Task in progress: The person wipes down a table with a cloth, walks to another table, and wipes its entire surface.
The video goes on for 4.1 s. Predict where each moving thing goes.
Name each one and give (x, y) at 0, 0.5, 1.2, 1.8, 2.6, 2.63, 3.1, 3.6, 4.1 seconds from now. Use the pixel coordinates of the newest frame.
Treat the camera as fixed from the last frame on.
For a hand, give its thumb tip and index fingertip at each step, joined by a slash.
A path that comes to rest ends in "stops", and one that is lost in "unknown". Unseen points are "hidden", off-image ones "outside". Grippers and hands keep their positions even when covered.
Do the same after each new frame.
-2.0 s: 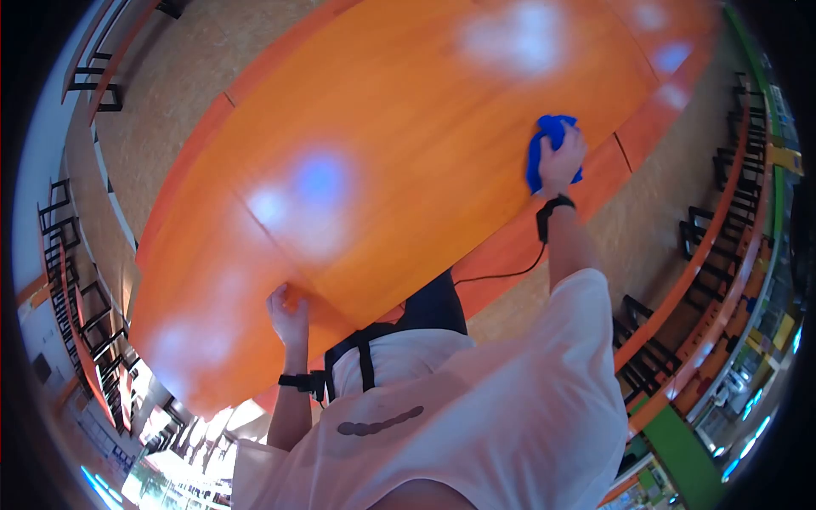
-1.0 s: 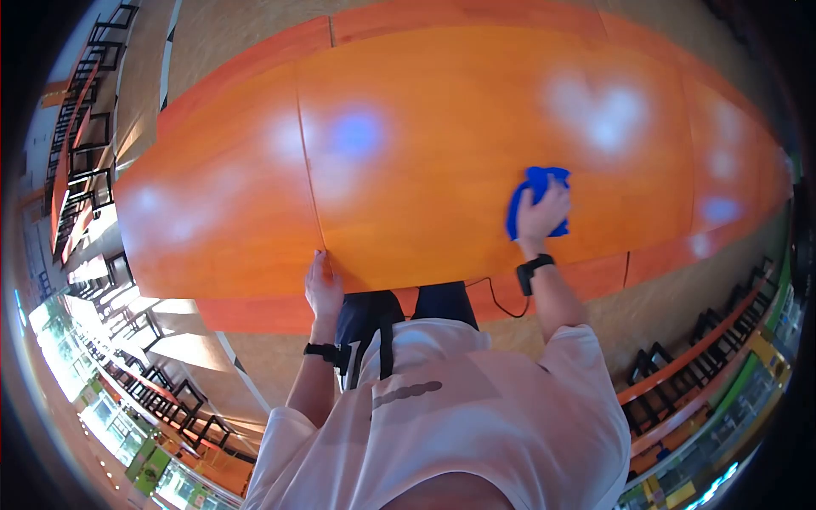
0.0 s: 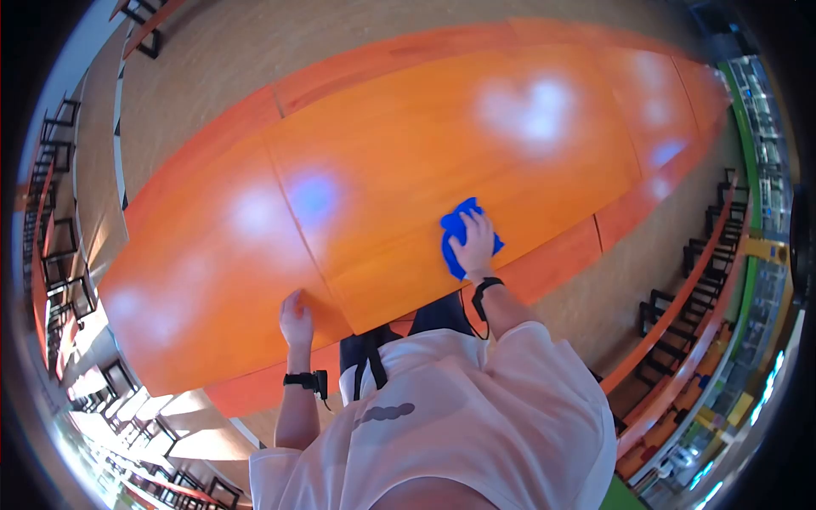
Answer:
blue cleaning cloth: (468, 237) (605, 184) (628, 158) (569, 161) (579, 130) (570, 131) (397, 202) (285, 176) (313, 205)
left hand: (303, 307)/(297, 292) (378, 299)/(359, 284) (419, 285)/(402, 271) (413, 277)/(392, 269) (408, 286)/(392, 271) (407, 287)/(391, 272) (369, 303)/(353, 290) (303, 290)/(270, 272) (307, 294)/(272, 271)
right hand: (453, 236)/(463, 213) (600, 175)/(612, 166) (623, 147)/(628, 141) (561, 162)/(558, 149) (570, 122)/(575, 109) (560, 126)/(565, 111) (387, 226)/(370, 202) (277, 191)/(262, 178) (303, 224)/(290, 203)

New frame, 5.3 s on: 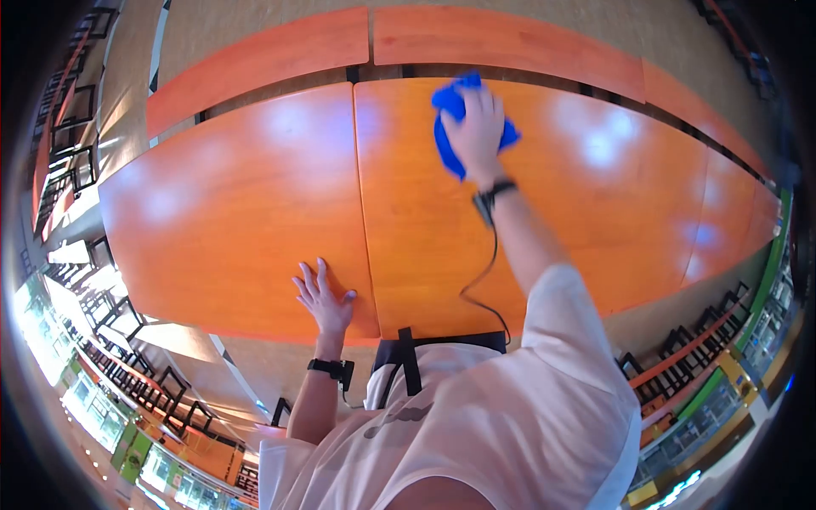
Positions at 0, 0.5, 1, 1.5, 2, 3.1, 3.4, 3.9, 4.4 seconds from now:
blue cleaning cloth: (471, 124) (482, 276) (514, 179) (547, 111) (548, 243) (599, 124) (577, 279) (612, 161) (631, 139)
left hand: (351, 294)/(320, 260) (350, 292)/(319, 259) (347, 293)/(317, 259) (345, 294)/(316, 261) (344, 291)/(316, 257) (522, 257)/(522, 216) (510, 255)/(516, 213) unknown
right hand: (445, 109)/(457, 92) (460, 284)/(463, 268) (492, 171)/(506, 154) (532, 91)/(546, 81) (536, 236)/(554, 222) (582, 111)/(595, 102) (562, 296)/(561, 281) (594, 156)/(604, 140) (618, 124)/(628, 112)

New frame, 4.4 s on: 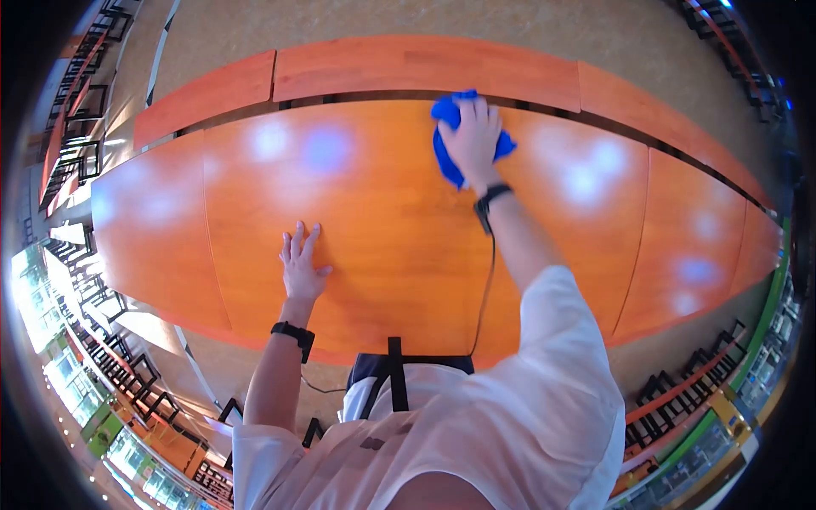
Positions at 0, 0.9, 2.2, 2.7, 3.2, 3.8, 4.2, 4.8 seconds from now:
blue cleaning cloth: (468, 136) (514, 121) (542, 318) (580, 178) (589, 236) (584, 310) (620, 157) (632, 208)
left hand: (325, 270)/(315, 227) (325, 268)/(318, 224) (316, 268)/(312, 222) (326, 256)/(320, 225) (515, 274)/(512, 251) stops
right hand: (444, 121)/(456, 104) (494, 101)/(507, 89) (525, 310)/(536, 300) (566, 159)/(576, 151) (572, 224)/(586, 210) (573, 327)/(570, 312) (608, 144)/(614, 132) (624, 194)/(635, 182)

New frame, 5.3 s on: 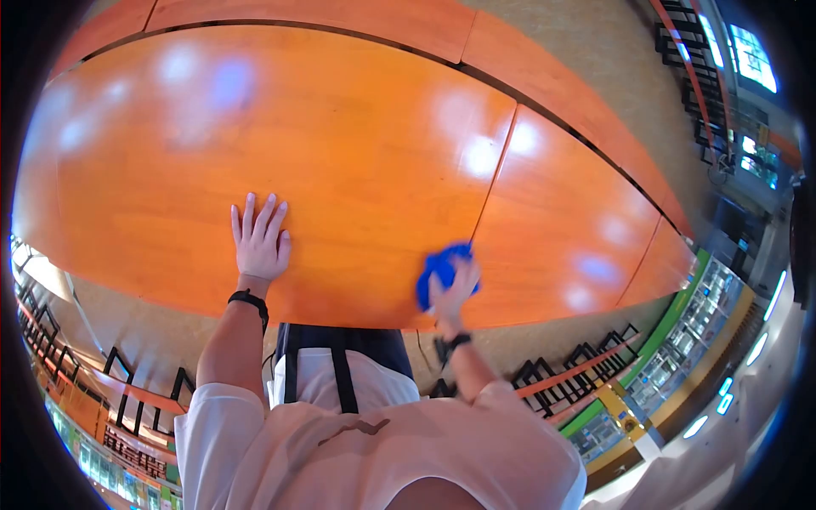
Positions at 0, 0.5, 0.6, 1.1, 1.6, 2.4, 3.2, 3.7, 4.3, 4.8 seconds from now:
blue cleaning cloth: (446, 275) (486, 181) (497, 155) (476, 225) (434, 331) (477, 315) (592, 304) (610, 300) (575, 290) (495, 278)
left hand: (280, 232)/(281, 203) (280, 232)/(282, 204) (281, 232)/(282, 204) (281, 230)/(282, 201) (282, 230)/(283, 202) (275, 222)/(280, 196) (421, 284)/(419, 267) (409, 301)/(394, 283) (415, 294)/(414, 282) (425, 270)/(419, 251)
right hand: (433, 270)/(452, 256) (474, 166)/(490, 147) (484, 138)/(499, 120) (461, 214)/(480, 196) (421, 332)/(438, 322) (460, 308)/(481, 301) (594, 297)/(602, 298) (617, 295)/(618, 296) (565, 287)/(576, 278) (482, 296)/(480, 285)

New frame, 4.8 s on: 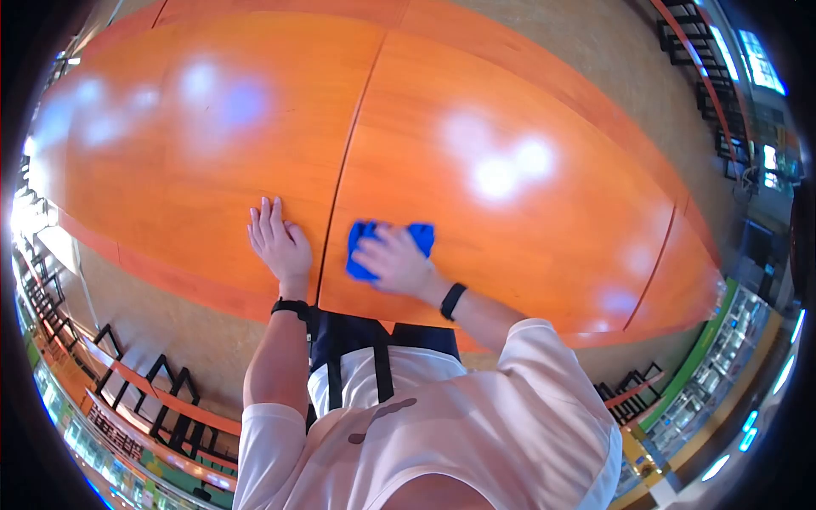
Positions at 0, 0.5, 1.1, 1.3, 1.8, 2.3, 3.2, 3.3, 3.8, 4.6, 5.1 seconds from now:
blue cleaning cloth: (388, 251) (448, 56) (442, 198) (494, 94) (441, 291) (524, 117) (504, 272) (524, 232) (570, 119) (557, 241) (585, 146)
left hand: (285, 223)/(275, 199) (293, 226)/(281, 200) (293, 228)/(281, 201) (292, 226)/(281, 199) (290, 225)/(280, 199) (286, 222)/(277, 196) (281, 221)/(274, 194) (284, 221)/(275, 195) (294, 220)/(284, 194) (368, 220)/(358, 202) (458, 235)/(453, 211)
right hand: (372, 275)/(359, 254) (426, 40)/(434, 23) (419, 209)/(423, 184) (480, 77)/(490, 62) (421, 304)/(427, 280) (514, 97)/(528, 83) (488, 268)/(503, 250) (509, 224)/(526, 205) (559, 96)/(570, 89) (536, 243)/(547, 223) (572, 125)/(581, 112)

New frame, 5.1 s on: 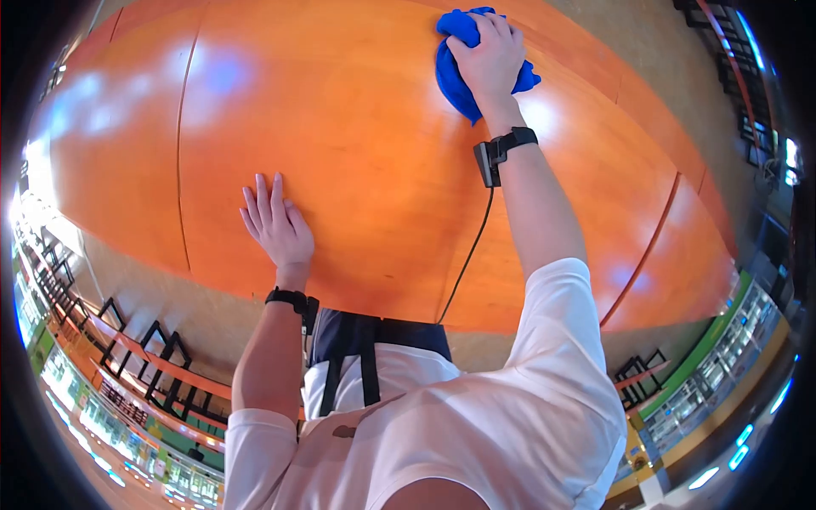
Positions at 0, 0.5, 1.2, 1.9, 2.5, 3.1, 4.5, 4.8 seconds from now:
blue cleaning cloth: (482, 64) (440, 306) (535, 75) (545, 171) (531, 251) (570, 193) (618, 148) (601, 213)
left hand: (285, 202)/(276, 174) (290, 206)/(280, 174) (291, 206)/(280, 175) (291, 206)/(281, 174) (283, 201)/(278, 172) (284, 198)/(276, 171) (498, 248)/(504, 221) (499, 250)/(505, 222)
right hand: (452, 37)/(465, 16) (415, 311)/(420, 291) (518, 51)/(532, 39) (539, 144)/(560, 135) (510, 242)/(527, 225) (564, 165)/(578, 158) (615, 117)/(625, 117) (592, 192)/(603, 184)

